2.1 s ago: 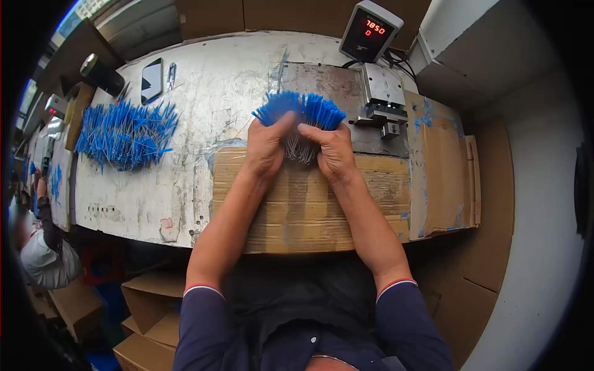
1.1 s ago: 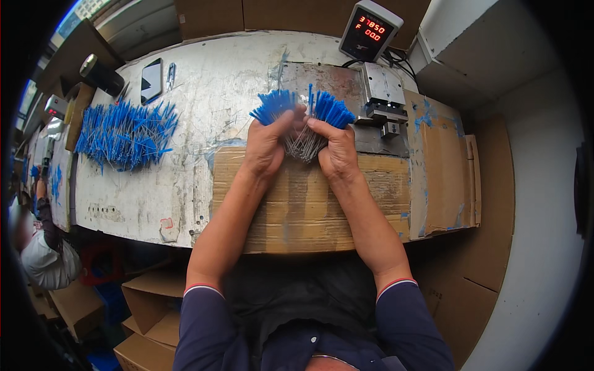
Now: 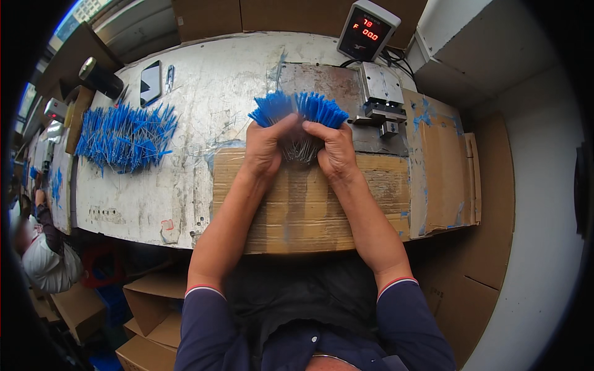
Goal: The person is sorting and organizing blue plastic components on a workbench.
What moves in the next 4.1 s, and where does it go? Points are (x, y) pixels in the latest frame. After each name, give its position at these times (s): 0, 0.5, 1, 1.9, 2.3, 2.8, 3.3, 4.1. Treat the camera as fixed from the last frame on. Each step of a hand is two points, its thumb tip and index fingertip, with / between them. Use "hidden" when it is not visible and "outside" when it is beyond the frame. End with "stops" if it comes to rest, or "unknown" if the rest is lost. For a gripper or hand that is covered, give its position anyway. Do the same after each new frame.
bundle of blue plastic pieces with metal wires: (299, 117) (298, 118) (297, 119) (290, 125) stops
left hand: (294, 117)/(293, 108) (297, 118)/(294, 106) (298, 118)/(294, 108) (286, 113)/(282, 101) (277, 111)/(277, 102) (281, 112)/(278, 100) stops
right hand: (307, 125)/(309, 108) (302, 125)/(305, 110) (298, 127)/(301, 113) (291, 133)/(292, 119) (289, 136)/(288, 120) (295, 130)/(294, 117) stops

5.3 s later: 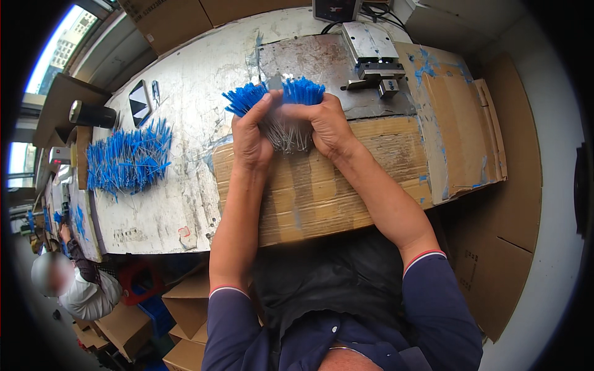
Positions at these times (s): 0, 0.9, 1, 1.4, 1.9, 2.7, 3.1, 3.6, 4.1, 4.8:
bundle of blue plastic pieces with metal wires: (278, 108) (286, 96) (285, 97) (289, 98) (291, 100) (296, 98) (297, 98) (299, 98) (279, 99) (278, 99)
left hand: (264, 96)/(271, 92) (271, 97)/(272, 96) (278, 100)/(275, 96) (290, 101)/(287, 99) (290, 104)/(285, 98) (293, 100)/(293, 96) (291, 103)/(287, 93) (295, 102)/(295, 98) (268, 94)/(279, 92) (243, 99)/(260, 101)
right hand: (285, 108)/(284, 95) (301, 89)/(305, 88) (294, 92)/(297, 91) (294, 92)/(297, 97) (294, 93)/(296, 97) (301, 93)/(295, 87) (296, 96)/(295, 90) (299, 95)/(299, 90) (293, 97)/(289, 89) (286, 100)/(290, 97)

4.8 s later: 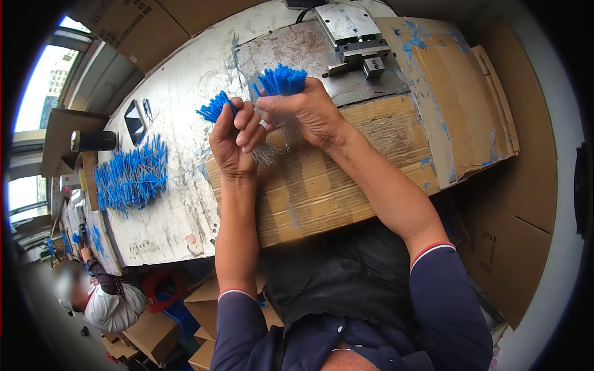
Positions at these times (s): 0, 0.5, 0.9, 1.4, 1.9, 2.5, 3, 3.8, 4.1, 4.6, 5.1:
left hand: (221, 106)/(237, 105) (251, 101)/(259, 98) (238, 98)/(243, 96) (247, 99)/(251, 96) (251, 97)/(252, 92) (255, 98)/(256, 94) (260, 98)/(257, 90) (256, 100)/(249, 93) (249, 97)/(246, 89) (251, 100)/(246, 88) (259, 98)/(254, 86)
right hand: (261, 100)/(265, 96) (256, 107)/(259, 97) (262, 104)/(264, 96) (265, 103)/(265, 93) (266, 105)/(266, 94) (262, 107)/(261, 98) (264, 109)/(263, 98) (262, 113)/(261, 103) (266, 107)/(262, 96) stops

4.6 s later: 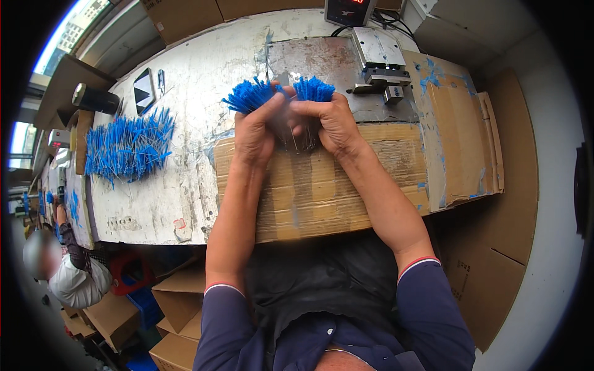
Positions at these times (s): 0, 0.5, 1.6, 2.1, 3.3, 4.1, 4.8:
left hand: (278, 96)/(274, 84) (287, 96)/(283, 84) (291, 99)/(280, 82) (289, 96)/(278, 79) (283, 97)/(272, 82) stops

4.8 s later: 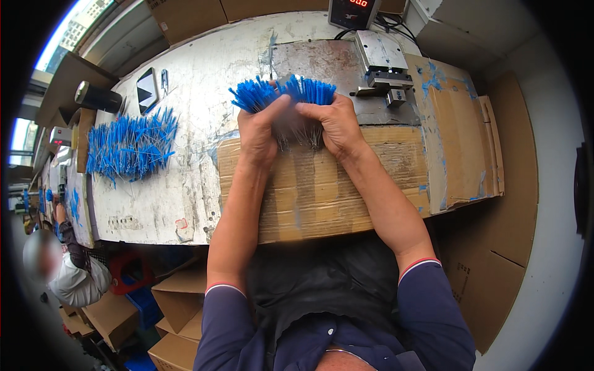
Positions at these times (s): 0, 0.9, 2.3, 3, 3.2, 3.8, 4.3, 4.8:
bundle of blue plastic pieces with metal wires: (285, 101) (282, 100) (281, 100) (279, 101) (273, 100) (275, 100) (277, 98) (276, 107)
left hand: (287, 98)/(276, 83) (293, 100)/(282, 85) (293, 102)/(281, 79) (298, 106)/(282, 78) (286, 102)/(271, 76) (283, 97)/(273, 76) (290, 101)/(275, 77) (301, 118)/(288, 83)
right hand: (298, 107)/(297, 94) (298, 110)/(289, 99) (296, 114)/(287, 100) (296, 119)/(283, 110) (296, 112)/(284, 101) (301, 117)/(288, 94) (313, 120)/(298, 101) (275, 133)/(273, 118)

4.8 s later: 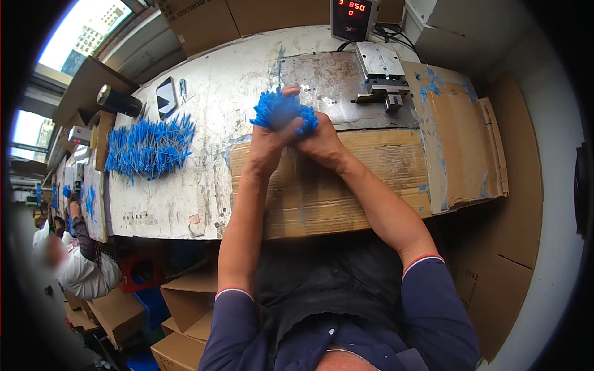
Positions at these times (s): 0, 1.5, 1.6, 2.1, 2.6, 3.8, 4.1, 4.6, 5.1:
bundle of blue plastic pieces with metal wires: (283, 113) (294, 135) (299, 115) (273, 130) (255, 152) (265, 181) (270, 161) (267, 172) (287, 172)
left hand: (304, 122)/(293, 92) (306, 128)/(306, 110) (251, 93)/(275, 74) (241, 165)/(244, 156) (283, 155)/(255, 146) (285, 169)/(257, 157) (286, 162)/(269, 154) (287, 160)/(269, 153) (298, 180)/(285, 170)
right hand: (282, 136)/(280, 123) (268, 144)/(270, 125) (283, 137)/(279, 124) (265, 153)/(261, 146) (258, 166)/(255, 160) (210, 201)/(226, 171) (222, 139)/(223, 135) (236, 183)/(242, 151) (269, 167)/(279, 164)

